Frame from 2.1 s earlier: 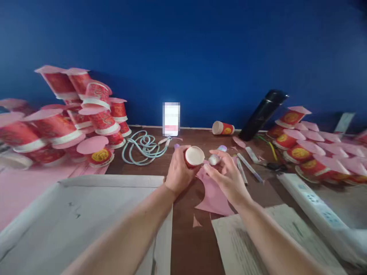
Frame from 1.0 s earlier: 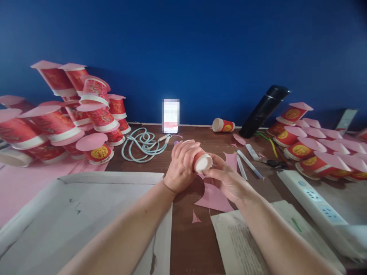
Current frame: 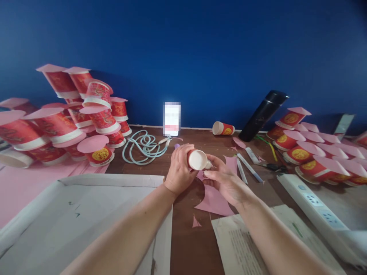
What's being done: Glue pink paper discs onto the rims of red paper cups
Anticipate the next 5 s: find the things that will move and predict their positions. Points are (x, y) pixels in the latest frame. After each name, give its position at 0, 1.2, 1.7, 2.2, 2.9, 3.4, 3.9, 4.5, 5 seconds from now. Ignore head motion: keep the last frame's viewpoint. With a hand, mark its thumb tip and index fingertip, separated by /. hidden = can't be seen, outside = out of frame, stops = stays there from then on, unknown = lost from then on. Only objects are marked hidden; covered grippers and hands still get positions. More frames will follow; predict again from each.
purple and white glue stick: (208, 165) (209, 168) (209, 167) (208, 167) (205, 169) (207, 170) (208, 171) (209, 172) (210, 175)
left hand: (200, 164)/(196, 148) (196, 161)/(190, 146) (196, 161)/(189, 146) (196, 161)/(189, 146) (197, 161)/(188, 146) (199, 161)/(191, 145) (201, 164)/(197, 149) (202, 164)/(200, 150) (201, 164)/(203, 151)
right hand: (205, 171)/(203, 156) (209, 170)/(203, 161) (208, 167)/(203, 160) (208, 166)/(202, 159) (205, 167)/(200, 162) (204, 167)/(201, 165) (203, 170)/(201, 168) (204, 172)/(203, 171) (205, 174)/(203, 173)

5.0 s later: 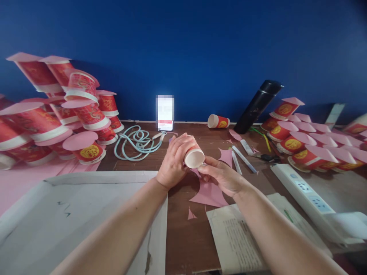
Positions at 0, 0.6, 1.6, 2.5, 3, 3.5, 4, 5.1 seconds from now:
red paper cup: (193, 156) (193, 155) (185, 151) (190, 152) (188, 151) (188, 151) (187, 150) (193, 153)
purple and white glue stick: (204, 167) (202, 167) (201, 163) (205, 156) (206, 157) (204, 157) (203, 160) (201, 164)
left hand: (195, 157)/(196, 144) (195, 157)/(195, 144) (195, 157)/(182, 139) (194, 160)/(189, 142) (194, 158)/(187, 143) (193, 158)/(186, 142) (193, 156)/(184, 140) (195, 158)/(195, 142)
right hand: (199, 167)/(197, 166) (199, 166)/(198, 167) (195, 164)/(194, 163) (204, 160)/(202, 149) (207, 156)/(201, 151) (207, 154)/(199, 151) (202, 158)/(197, 154) (196, 164)/(194, 165)

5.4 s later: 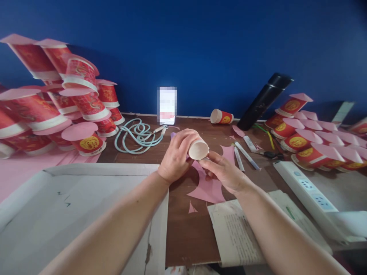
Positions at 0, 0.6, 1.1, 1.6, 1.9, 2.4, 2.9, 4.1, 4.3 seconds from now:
red paper cup: (197, 149) (197, 148) (197, 149) (189, 145) (187, 144) (181, 140) (182, 141) (193, 148) (196, 150)
left hand: (197, 151)/(200, 135) (199, 152)/(201, 135) (199, 153)/(202, 138) (201, 152)/(188, 135) (198, 151)/(185, 132) (194, 146)/(179, 131) (193, 148)/(181, 131) (200, 153)/(193, 137) (197, 153)/(196, 138)
right hand: (200, 159)/(197, 161) (201, 161)/(200, 159) (204, 160)/(202, 164) (197, 164)/(195, 164) (196, 170)/(192, 163) (204, 162)/(193, 152) (202, 162)/(194, 159) (197, 163)/(195, 168) (198, 163)/(197, 169)

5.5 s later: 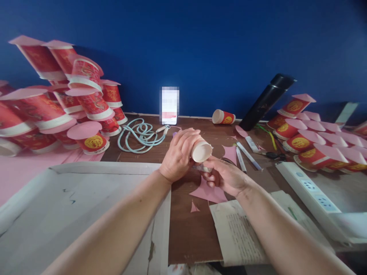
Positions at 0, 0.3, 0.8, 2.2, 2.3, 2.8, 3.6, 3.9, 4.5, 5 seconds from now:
red paper cup: (200, 150) (200, 150) (199, 149) (196, 149) (196, 149) (196, 150) (189, 145) (188, 145) (190, 145) (191, 146)
purple and white glue stick: (204, 168) (203, 168) (202, 166) (217, 149) (217, 148) (221, 143) (212, 145) (204, 153) (223, 127) (223, 127)
pink paper disc: (241, 131) (241, 131) (241, 131) (241, 131) (241, 131) (241, 131) (241, 131) (241, 131) (242, 130) (245, 123)
left hand: (201, 153)/(203, 138) (202, 154)/(202, 139) (202, 154)/(202, 138) (201, 153)/(192, 141) (201, 153)/(192, 142) (199, 154)/(191, 143) (199, 150)/(182, 134) (198, 150)/(185, 136) (198, 150)/(185, 137) (197, 153)/(188, 138)
right hand: (203, 163)/(203, 165) (204, 162)/(204, 164) (205, 160)/(203, 163) (207, 152)/(210, 149) (208, 152)/(210, 149) (208, 155)/(210, 147) (207, 153)/(206, 148) (213, 151)/(211, 142) (243, 127)/(243, 126) (241, 129)/(242, 126)

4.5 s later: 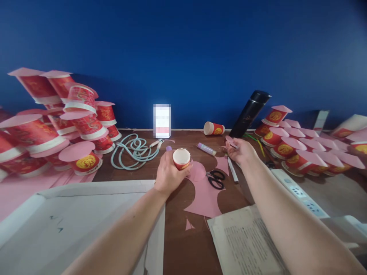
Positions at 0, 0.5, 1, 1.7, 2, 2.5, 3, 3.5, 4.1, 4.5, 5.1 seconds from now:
red paper cup: (182, 160) (183, 161) (185, 161) (186, 162) (187, 162) (187, 163) (187, 162) (186, 166) (186, 168) (185, 170) (185, 173)
pink paper disc: (231, 141) (232, 135) (210, 147) (192, 150) (193, 149) (193, 150) (191, 151) (189, 157) (188, 161) stops
left hand: (190, 164)/(177, 151) (189, 167)/(179, 153) (192, 169)/(181, 152) (193, 171)/(185, 155) (193, 171)/(186, 156) (194, 171)/(186, 156) (193, 171)/(185, 156) (194, 170)/(185, 158) (194, 172)/(181, 148) (195, 173)/(178, 141) (182, 156)/(183, 154)
right hand: (232, 139)/(232, 137) (230, 141)/(230, 138) (216, 151)/(228, 139) (198, 156)/(201, 157) (199, 155)/(202, 156) (199, 155)/(201, 155) (198, 156)/(199, 156) (199, 161)/(195, 153) (201, 164)/(191, 154) (199, 166)/(191, 155) (206, 163)/(204, 149)

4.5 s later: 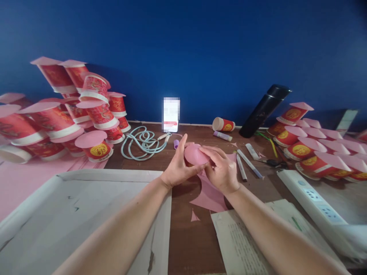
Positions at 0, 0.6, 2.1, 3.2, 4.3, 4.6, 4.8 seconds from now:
red paper cup: (193, 163) (193, 167) (193, 169) stops
left hand: (204, 167)/(187, 134) (191, 149)/(191, 148) (191, 147)/(187, 152) (190, 146)/(187, 153) (193, 148)/(190, 145) stops
right hand: (207, 160)/(200, 148) (215, 158)/(214, 143) (203, 158)/(199, 153) (204, 157)/(200, 155) (210, 154)/(205, 145) (205, 158)/(199, 149) (204, 160)/(200, 150)

